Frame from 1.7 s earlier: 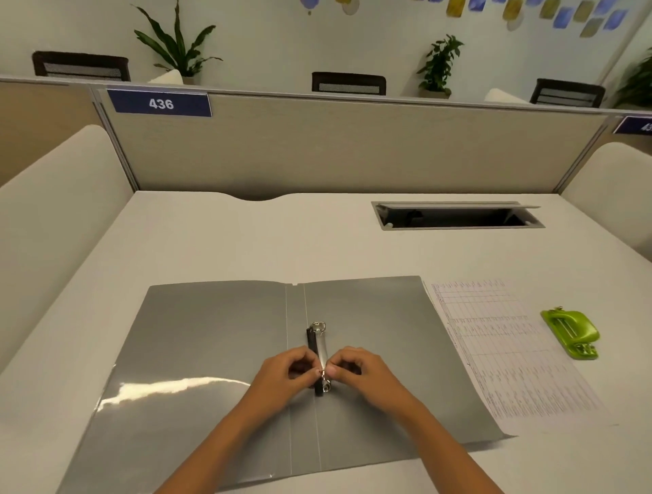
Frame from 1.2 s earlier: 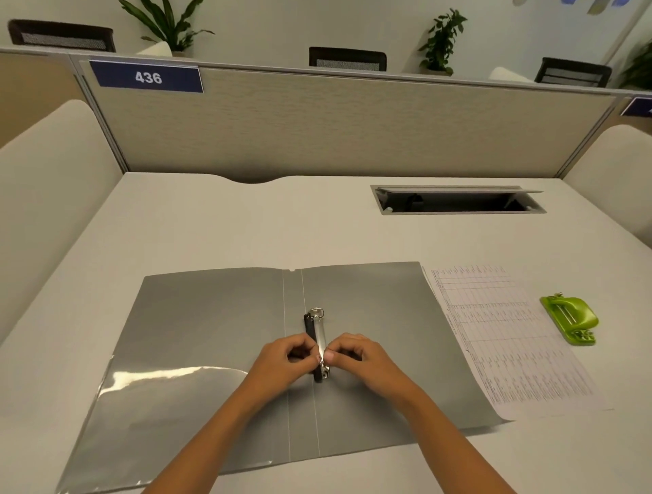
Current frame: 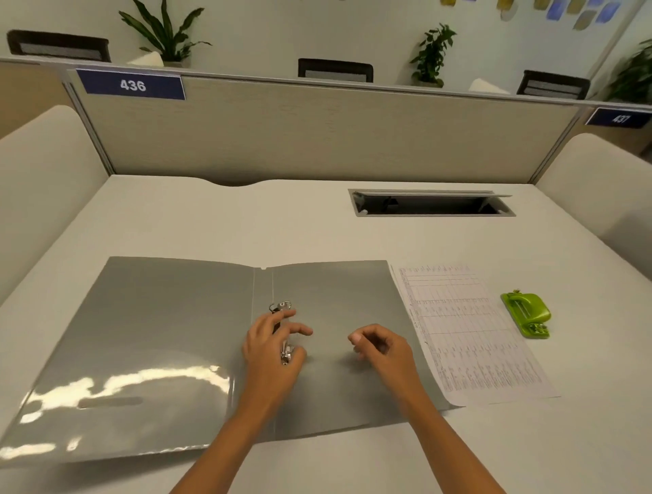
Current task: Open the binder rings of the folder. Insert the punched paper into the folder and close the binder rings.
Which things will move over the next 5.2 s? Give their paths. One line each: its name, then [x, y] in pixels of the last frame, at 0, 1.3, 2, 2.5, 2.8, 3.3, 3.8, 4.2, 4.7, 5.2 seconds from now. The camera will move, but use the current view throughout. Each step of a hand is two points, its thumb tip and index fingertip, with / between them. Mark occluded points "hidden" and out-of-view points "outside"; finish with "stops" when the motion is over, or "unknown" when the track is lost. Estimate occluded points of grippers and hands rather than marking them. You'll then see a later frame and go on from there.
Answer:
stack of punched printed papers: [464, 328] [459, 326] [477, 291] [437, 277] [406, 268] [364, 285] [342, 314] [342, 316] [344, 315] [351, 321]
left hand: [300, 345]/[311, 333] [471, 373]/[449, 343] [431, 318]/[417, 307] [384, 301]/[387, 286] [351, 302]/[348, 291] [267, 314]/[266, 306] [278, 303]/[279, 301] [284, 304]/[284, 308] [288, 299]/[286, 307] [284, 303]/[287, 305]
right hand: [354, 336]/[351, 340] [486, 352]/[510, 334] [516, 324]/[540, 297] [498, 314]/[509, 300] [475, 306]/[476, 303] [411, 319]/[419, 310] [390, 326]/[396, 317] [391, 326]/[399, 317] [391, 324]/[400, 315] [397, 332]/[407, 324]

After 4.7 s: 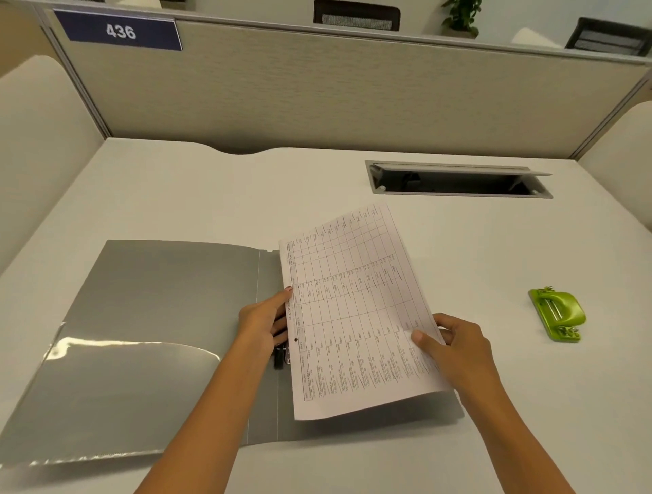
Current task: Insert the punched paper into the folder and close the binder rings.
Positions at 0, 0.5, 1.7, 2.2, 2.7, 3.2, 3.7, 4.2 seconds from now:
stack of punched printed papers: [357, 311] [364, 318] [364, 320] [364, 323] [364, 329] [365, 342] [362, 334] [361, 332]
left hand: [296, 291]/[294, 298] [292, 296]/[294, 297] [295, 345]/[296, 348] [298, 347]/[298, 351] [300, 348]/[298, 352] [302, 353]/[302, 354] [298, 350]/[296, 352] [282, 341]/[256, 322]
right hand: [409, 328]/[419, 315] [415, 336]/[426, 325] [423, 342]/[431, 326] [423, 346]/[431, 330] [420, 349]/[427, 333] [420, 350]/[427, 334] [417, 352]/[432, 338] [323, 344]/[324, 308]

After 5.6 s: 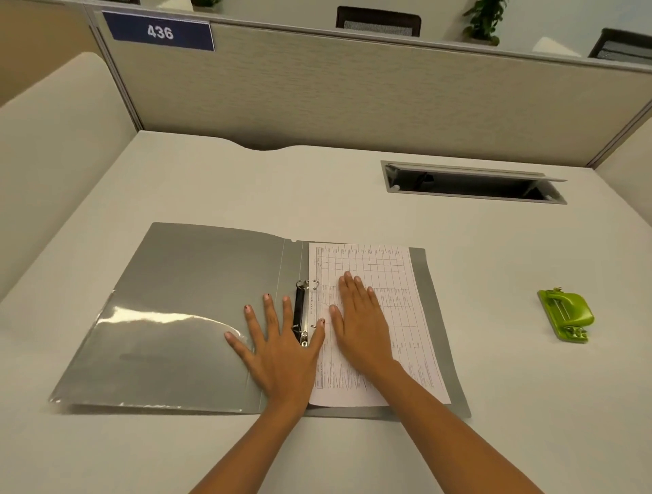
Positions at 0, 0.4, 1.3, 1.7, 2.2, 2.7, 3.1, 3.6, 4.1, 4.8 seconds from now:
left hand: [321, 325]/[283, 299] [321, 326]/[282, 300] [304, 306]/[298, 304] [299, 311]/[300, 311] [305, 302]/[302, 299] [309, 286]/[312, 272] [308, 330]/[314, 280] [320, 350]/[310, 273] [319, 339]/[310, 274] [322, 336]/[311, 278]
right hand: [335, 305]/[345, 276] [335, 306]/[345, 276] [347, 305]/[346, 282] stops

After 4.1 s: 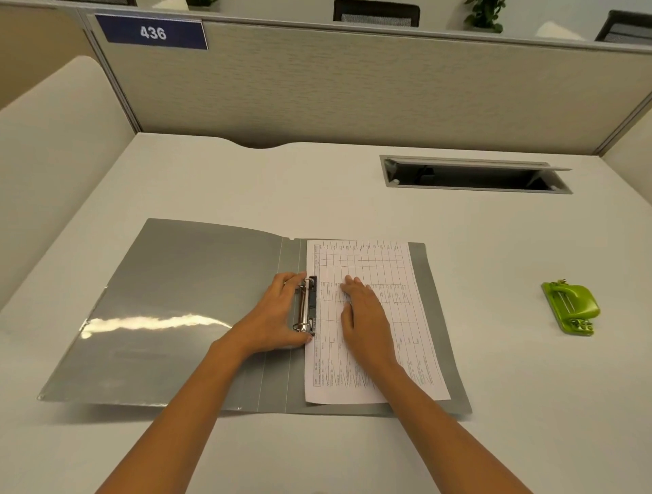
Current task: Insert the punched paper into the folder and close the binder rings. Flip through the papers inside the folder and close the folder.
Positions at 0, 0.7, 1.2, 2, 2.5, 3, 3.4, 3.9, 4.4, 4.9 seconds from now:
stack of punched printed papers: [369, 315] [369, 315] [369, 315] [369, 315] [369, 315] [365, 319] [361, 319] [350, 311] [354, 314] [359, 317]
left hand: [317, 336]/[307, 272] [319, 334]/[308, 276] [322, 317]/[304, 271] [324, 340]/[305, 292] [324, 342]/[306, 293] [323, 343]/[306, 294] [328, 340]/[321, 289] [360, 313]/[367, 318] [357, 316]/[367, 321] [344, 313]/[350, 314]
right hand: [347, 303]/[344, 282] [347, 302]/[343, 282] [381, 317]/[383, 299] [404, 371]/[448, 369] [392, 375]/[440, 368] [390, 376]/[449, 368] [394, 350]/[416, 331] [365, 348]/[364, 318] [355, 352]/[364, 319] [400, 351]/[408, 332]

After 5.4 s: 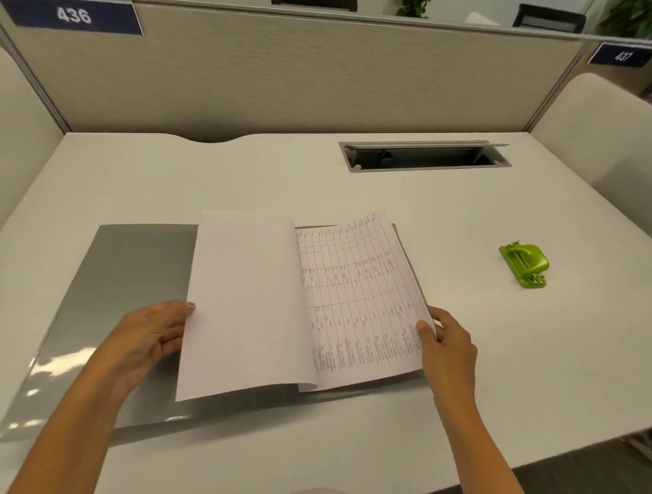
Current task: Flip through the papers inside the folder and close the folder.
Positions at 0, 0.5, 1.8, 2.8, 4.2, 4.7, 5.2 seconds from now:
stack of punched printed papers: [308, 306] [299, 311] [314, 301] [307, 307] [307, 301] [298, 315] [299, 309]
left hand: [192, 304]/[201, 305] [176, 330]/[184, 331] [304, 308]/[310, 303] [193, 315]/[204, 318] [252, 297]/[253, 307] [196, 331]/[200, 342] [209, 323]/[214, 328]
right hand: [424, 319]/[422, 307] [425, 319]/[423, 309] [307, 344]/[313, 301] [398, 309]/[392, 304] [348, 303]/[339, 304] [408, 303]/[407, 298] [370, 286]/[367, 279]

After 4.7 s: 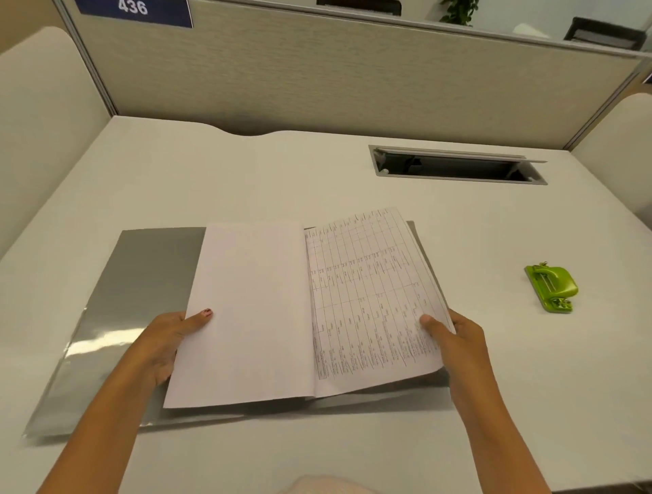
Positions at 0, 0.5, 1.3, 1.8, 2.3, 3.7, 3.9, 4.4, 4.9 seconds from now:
stack of punched printed papers: [311, 311] [312, 304] [260, 307] [248, 314] [297, 294] [365, 308] stops
left hand: [212, 314]/[215, 325] [225, 307]/[229, 313] [237, 293]/[235, 304] [215, 301]/[215, 306] [268, 251]/[257, 230] [210, 350]/[194, 315] [198, 387]/[152, 359] [72, 426]/[90, 383] [197, 341]/[220, 306]
right hand: [423, 312]/[422, 307] [386, 289]/[384, 282] [272, 289]/[257, 290] [337, 307]/[350, 276] [357, 291]/[351, 282] [308, 305]/[311, 270] [311, 304]/[308, 274] [312, 305]/[313, 275] [346, 296]/[340, 286]

